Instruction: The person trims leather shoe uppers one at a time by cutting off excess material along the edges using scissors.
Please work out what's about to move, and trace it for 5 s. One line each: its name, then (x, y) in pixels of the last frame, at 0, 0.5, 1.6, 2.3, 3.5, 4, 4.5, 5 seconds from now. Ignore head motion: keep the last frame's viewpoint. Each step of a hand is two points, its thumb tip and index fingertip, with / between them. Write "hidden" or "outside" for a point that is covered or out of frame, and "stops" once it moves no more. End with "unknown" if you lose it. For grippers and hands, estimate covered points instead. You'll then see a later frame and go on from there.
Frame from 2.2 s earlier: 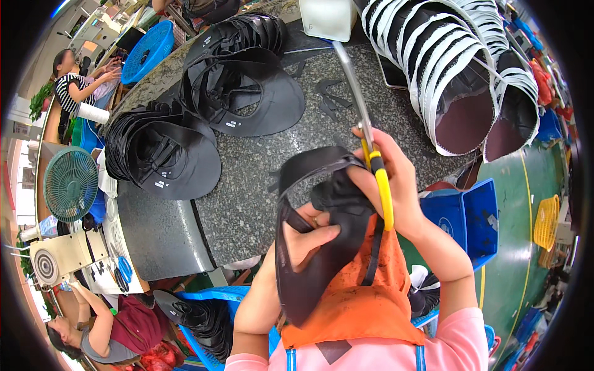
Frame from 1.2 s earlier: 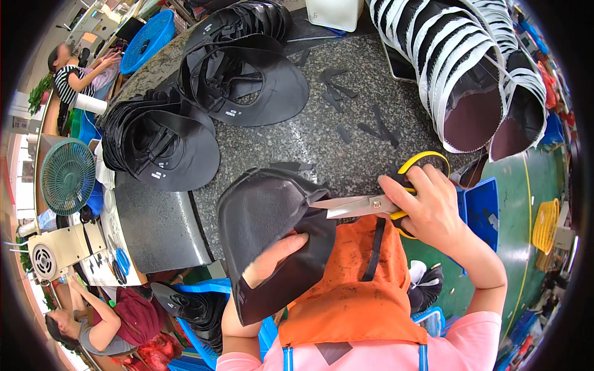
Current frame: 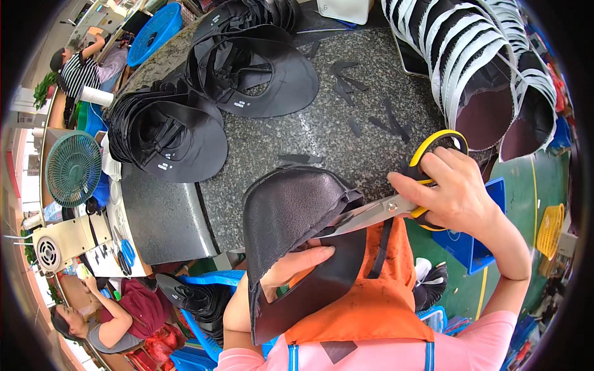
yellow-handled scissors: (393, 206) (400, 204) (429, 233) (377, 208) (364, 214) (365, 223) (362, 231) (361, 234)
black leather shoe upper: (299, 243) (302, 241) (362, 216) (330, 187) (325, 200) (325, 198) (322, 203) (318, 211)
left hand: (320, 254)/(321, 217) (327, 250)/(327, 247) (274, 215)/(297, 160) (300, 183)/(295, 137) (300, 217)/(284, 174) (314, 229)/(290, 182) (315, 239)/(285, 211) (315, 244)/(300, 219)
right hand: (418, 201)/(398, 178) (428, 202)/(405, 175) (387, 224)/(383, 193) (353, 235)/(343, 212) (391, 255)/(379, 229) (402, 253)/(394, 231) (397, 253)/(390, 234) (383, 260)/(371, 229)

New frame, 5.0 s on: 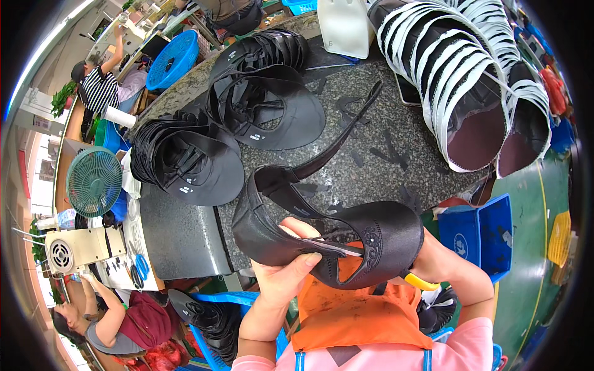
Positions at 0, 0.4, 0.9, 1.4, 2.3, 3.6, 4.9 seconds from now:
yellow-handled scissors: (361, 253) (375, 272) (398, 264) (394, 250) (359, 201) (360, 231) (323, 109)
black leather shoe upper: (323, 234) (224, 286) (202, 161) (201, 172) stops
black leather shoe upper: (269, 109) (269, 109) (269, 109) (296, 114) (328, 207) (341, 205) (324, 210)
black leather shoe upper: hidden hidden hidden hidden (298, 147) (292, 178) (335, 122)
left hand: (317, 259)/(305, 238) (183, 311)/(180, 262) (166, 122)/(177, 131) (247, 122)/(241, 102) (294, 198)/(291, 182) (310, 228)/(293, 206) (293, 217)/(281, 194)
right hand: (381, 277)/(369, 249) (382, 289)/(376, 271) (400, 287)/(396, 266) (394, 276)/(391, 248) (364, 229)/(372, 194) (372, 255)/(372, 220) (330, 140)/(331, 111)

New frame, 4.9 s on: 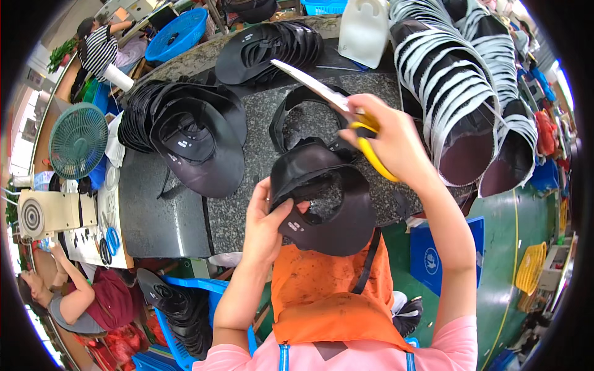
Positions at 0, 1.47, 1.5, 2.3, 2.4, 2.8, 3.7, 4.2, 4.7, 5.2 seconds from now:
yellow-handled scissors: (341, 104) (360, 229) (359, 230) (359, 233) (360, 233) (354, 233) (369, 242) (371, 230) (372, 236) (376, 240)
black leather shoe upper: (322, 199) (327, 222) (327, 222) (321, 218) (320, 218) (313, 218) (321, 215) (327, 237) (330, 232) (343, 234)
left hand: (290, 203)/(281, 179) (293, 213)/(303, 206) (293, 213)/(303, 206) (287, 213)/(296, 202) (288, 214)/(297, 201) (288, 217)/(301, 207) (302, 220)/(305, 208) (284, 218)/(304, 222) (285, 221)/(307, 222) (301, 237)/(320, 233)
right hand: (342, 133)/(347, 107) (363, 259)/(373, 228) (363, 259)/(373, 229) (367, 258)/(375, 228) (368, 257)/(375, 226) (365, 255)/(372, 219) (378, 267)/(376, 230) (375, 251)/(376, 210) (382, 250)/(383, 214) (394, 247)/(384, 215)

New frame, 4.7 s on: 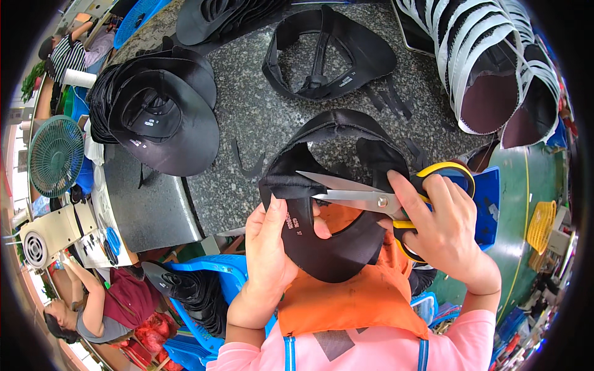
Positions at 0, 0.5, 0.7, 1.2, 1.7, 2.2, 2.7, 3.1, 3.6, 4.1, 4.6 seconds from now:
yellow-handled scissors: (383, 202) (388, 207) (391, 209) (405, 180) (413, 113) (412, 182) (413, 187) (411, 197) (418, 205) (409, 212) (390, 177)
black leather shoe upper: (331, 195) (346, 198) (346, 200) (343, 196) (332, 199) (299, 206) (286, 216) (287, 227) (287, 235) (294, 242) (301, 174)
left hand: (267, 196)/(297, 192) (289, 216)/(314, 205) (296, 228)/(319, 209) (287, 216)/(320, 200) (356, 212)/(357, 185) (331, 209)/(324, 201) (327, 222)/(321, 218) (328, 235)/(321, 219) (329, 246)/(332, 218) (334, 241)/(340, 215) (340, 197)/(334, 173)
right hand: (397, 219)/(396, 174) (411, 214)/(398, 175) (410, 210)/(397, 176) (387, 207)/(403, 156) (377, 154)/(383, 120) (419, 200)/(421, 163) (418, 208)/(420, 166) (428, 202)/(418, 165) (437, 206)/(424, 175) (432, 217)/(421, 182) (415, 189)/(407, 157)

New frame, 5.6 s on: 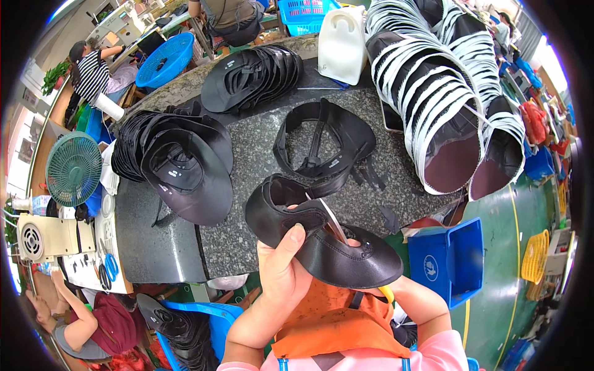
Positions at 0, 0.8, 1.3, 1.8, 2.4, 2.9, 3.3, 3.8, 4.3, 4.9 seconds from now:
yellow-handled scissors: (345, 241) (356, 253) (355, 257) (359, 271) (356, 275) (352, 263) (385, 291) (386, 288) (388, 234) (347, 205)
black leather shoe upper: (318, 234) (321, 238) (319, 237) (323, 246) (320, 253) (313, 251) (262, 267) (188, 180) stops
black leather shoe upper: (323, 142) (323, 142) (323, 142) (323, 142) (323, 142) (323, 142) (323, 142) (323, 142) (323, 142) (330, 220)
left hand: (296, 229)/(290, 204) (294, 234)/(286, 211) (310, 255)/(296, 228) (310, 268)/(297, 243) (309, 270)/(300, 241) (298, 280)/(282, 257) (232, 276)/(240, 234) (186, 138)/(164, 144) (285, 140)/(266, 121) (297, 194)/(308, 191)
right hand: (344, 267)/(328, 248) (351, 270)/(338, 255) (412, 284)/(398, 265) (380, 291)/(365, 262) (366, 297)/(342, 260) (355, 288)/(341, 259) (390, 302)/(374, 289) (393, 306)/(381, 287) (388, 261)/(386, 230) (357, 229)/(357, 194)

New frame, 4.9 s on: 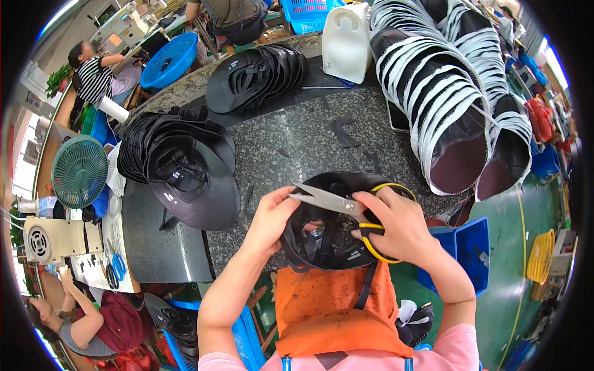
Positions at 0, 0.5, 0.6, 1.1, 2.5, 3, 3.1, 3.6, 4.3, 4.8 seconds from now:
yellow-handled scissors: (352, 208) (371, 226) (371, 227) (384, 235) (398, 267) (396, 273) (396, 273) (401, 271) stops
black leather shoe upper: (334, 223) (330, 235) (330, 238) (331, 255) (327, 300) (326, 300) (325, 301) (324, 298) (325, 294) (323, 288)
left hand: (302, 196)/(312, 193) (304, 223)/(308, 212) (306, 226)/(310, 214) (308, 242)/(317, 228) (337, 276)/(343, 268) (335, 280)/(342, 270) (335, 280)/(342, 271) (337, 274)/(341, 267) (333, 267)/(339, 259) (330, 263)/(333, 258)
right hand: (362, 231)/(361, 196) (381, 251)/(381, 212) (383, 251)/(381, 213) (396, 252)/(391, 219) (417, 252)/(393, 244) (416, 258)/(391, 251) (415, 260)/(393, 252) (418, 259)/(399, 249) (419, 265)/(396, 248) (420, 258)/(401, 245)

